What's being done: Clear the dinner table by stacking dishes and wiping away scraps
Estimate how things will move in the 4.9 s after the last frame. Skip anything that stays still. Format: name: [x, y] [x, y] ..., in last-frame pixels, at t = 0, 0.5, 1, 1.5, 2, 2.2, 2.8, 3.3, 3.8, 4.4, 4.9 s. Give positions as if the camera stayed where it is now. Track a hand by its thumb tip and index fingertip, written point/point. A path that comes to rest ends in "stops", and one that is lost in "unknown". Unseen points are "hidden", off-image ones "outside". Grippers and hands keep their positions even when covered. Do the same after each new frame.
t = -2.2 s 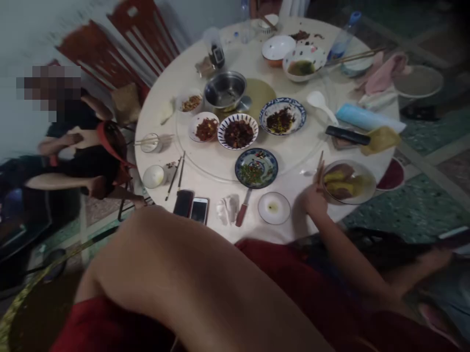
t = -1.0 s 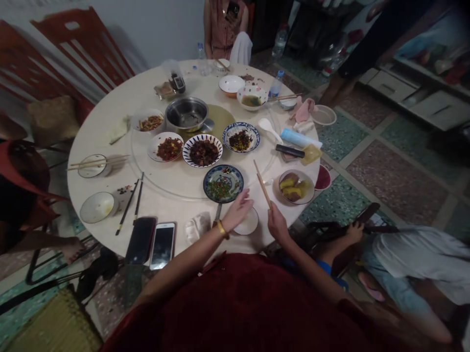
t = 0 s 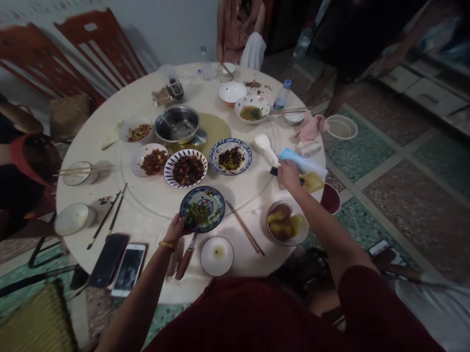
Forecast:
white plastic rice paddle: [266, 148] [265, 139] [240, 158] [183, 212] [173, 215] [187, 226] [193, 211] [187, 211] [202, 196] [209, 213] [207, 206]
blue-and-white floral bowl: [231, 156] [231, 156] [230, 163] [186, 203] [179, 215] [177, 214] [170, 212] [171, 208] [174, 210] [173, 205] [164, 209]
left hand: [190, 216]/[187, 215] [223, 178]/[225, 178] [219, 175]/[219, 170] [163, 209]/[172, 204] [153, 215]/[162, 207] unknown
right hand: [280, 169]/[278, 165] [269, 152]/[271, 151] [260, 173]/[255, 162] [206, 217]/[200, 203] [196, 226]/[190, 215] [208, 229]/[200, 221] [211, 219]/[207, 208] [208, 221]/[203, 210] [218, 210]/[215, 198] [224, 224]/[220, 212] [222, 222]/[221, 209]

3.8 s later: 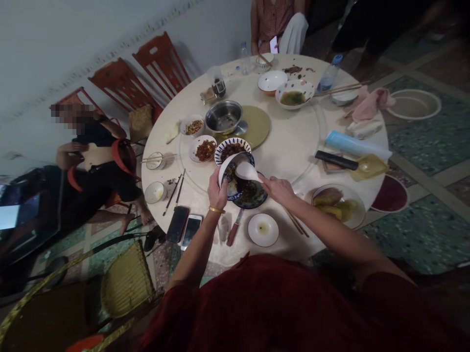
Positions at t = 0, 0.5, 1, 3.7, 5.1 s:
white plastic rice paddle: [250, 173] [256, 187] [254, 182] [248, 181] [256, 180]
blue-and-white floral bowl: [236, 175] [235, 171] [231, 171] [281, 148] [281, 148]
small orange bowl with white inside: [203, 150] [203, 150] [203, 150] [195, 167] [240, 174]
left hand: [225, 179]/[220, 166] [225, 178]/[219, 164] [219, 177]/[214, 163] [186, 172]/[185, 170] [232, 181]/[226, 171]
right hand: [263, 186]/[259, 176] [269, 198]/[264, 189] [268, 197]/[265, 187] [260, 200]/[260, 193] [267, 193]/[263, 184]

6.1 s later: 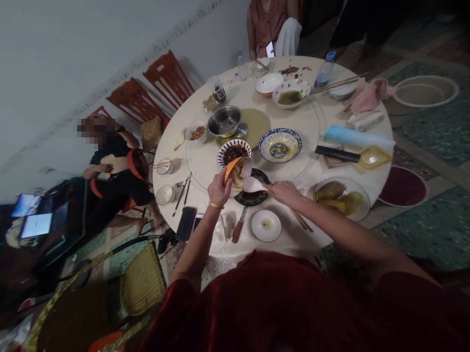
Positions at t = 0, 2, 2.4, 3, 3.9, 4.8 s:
dark blue-green patterned plate: [252, 190] [252, 190] [252, 190] [252, 190] [252, 190] [240, 191]
white plastic rice paddle: [255, 185] [229, 171] [223, 173] [211, 177] [215, 199] [221, 192]
small orange bowl with white inside: [237, 172] [208, 174] stops
white bowl with coloured dots: [291, 94] [291, 94] [291, 94] [287, 93] [253, 203] [289, 191]
left hand: [233, 179]/[227, 169] [238, 172]/[247, 176] [231, 175]/[236, 181] [222, 181]/[224, 185] [224, 206]/[228, 206] [231, 199]/[231, 200]
right hand: [269, 191]/[264, 186] [243, 178]/[247, 187] [292, 110]/[291, 111] [291, 104]/[289, 102] [272, 214]/[270, 211] [301, 207]/[304, 204]

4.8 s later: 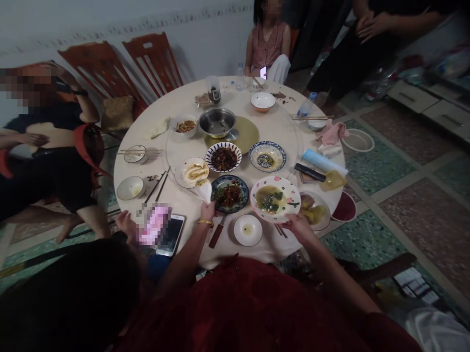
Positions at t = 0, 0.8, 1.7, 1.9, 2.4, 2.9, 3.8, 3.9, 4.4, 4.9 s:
dark blue-green patterned plate: [229, 194] [223, 187] [241, 183] [242, 184] [249, 190] [252, 192] [267, 196] stops
white plastic rice paddle: [205, 193] [194, 186] [211, 185] [212, 186] [236, 173] [242, 194] [253, 196] stops
white bowl with coloured dots: [275, 198] [248, 184] hidden hidden hidden hidden [239, 186] stops
left hand: [215, 201]/[214, 203] [207, 195]/[204, 196] [225, 187]/[226, 191] [229, 191]/[224, 195] [231, 183]/[229, 188] [231, 187]/[237, 192] [140, 242]/[141, 234] [144, 240]/[145, 232] [164, 229]/[159, 222] [165, 227]/[157, 217]
right hand: [284, 214]/[285, 212] [253, 196]/[253, 195] [232, 212]/[231, 210] [257, 187]/[250, 187] [264, 191]/[256, 192] [267, 191]/[259, 193] [278, 196]/[268, 193] [279, 198]/[269, 193] [282, 196]/[271, 197] [285, 197]/[274, 195]

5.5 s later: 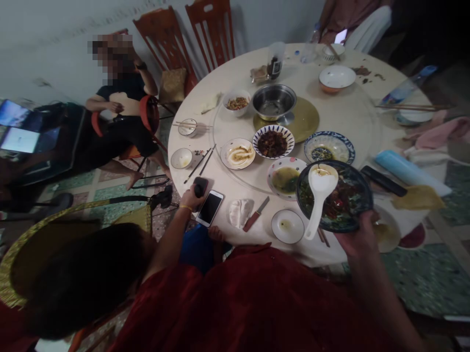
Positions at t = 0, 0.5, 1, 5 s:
dark blue-green patterned plate: [334, 197] [332, 197] [329, 199] [258, 177]
white plastic rice paddle: [320, 191] [319, 193] [316, 193] [251, 179]
smartphone in dark red case: [199, 188] [224, 215] [236, 220] hidden
left hand: [202, 197]/[194, 185] [226, 220]/[221, 208] [238, 218]/[232, 208] [235, 179]/[242, 173]

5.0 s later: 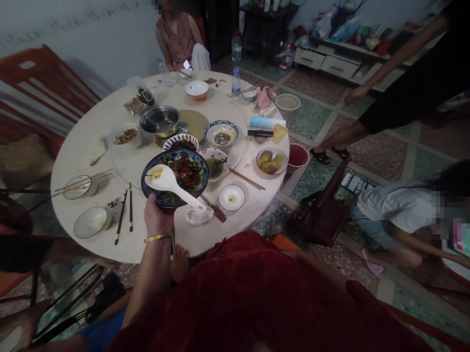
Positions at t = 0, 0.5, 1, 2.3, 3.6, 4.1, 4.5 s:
dark blue-green patterned plate: [175, 178] [183, 179] [191, 179] [199, 171] [208, 170] [210, 174] [204, 171]
white plastic rice paddle: [170, 183] [177, 184] [188, 184] [210, 177] [210, 161] [199, 166] [209, 161]
left hand: [154, 192]/[159, 184] [163, 190]/[168, 185] [176, 190]/[180, 189] [190, 181]/[192, 186] [194, 172]/[198, 178] [194, 172]/[197, 179] [192, 175]/[194, 178]

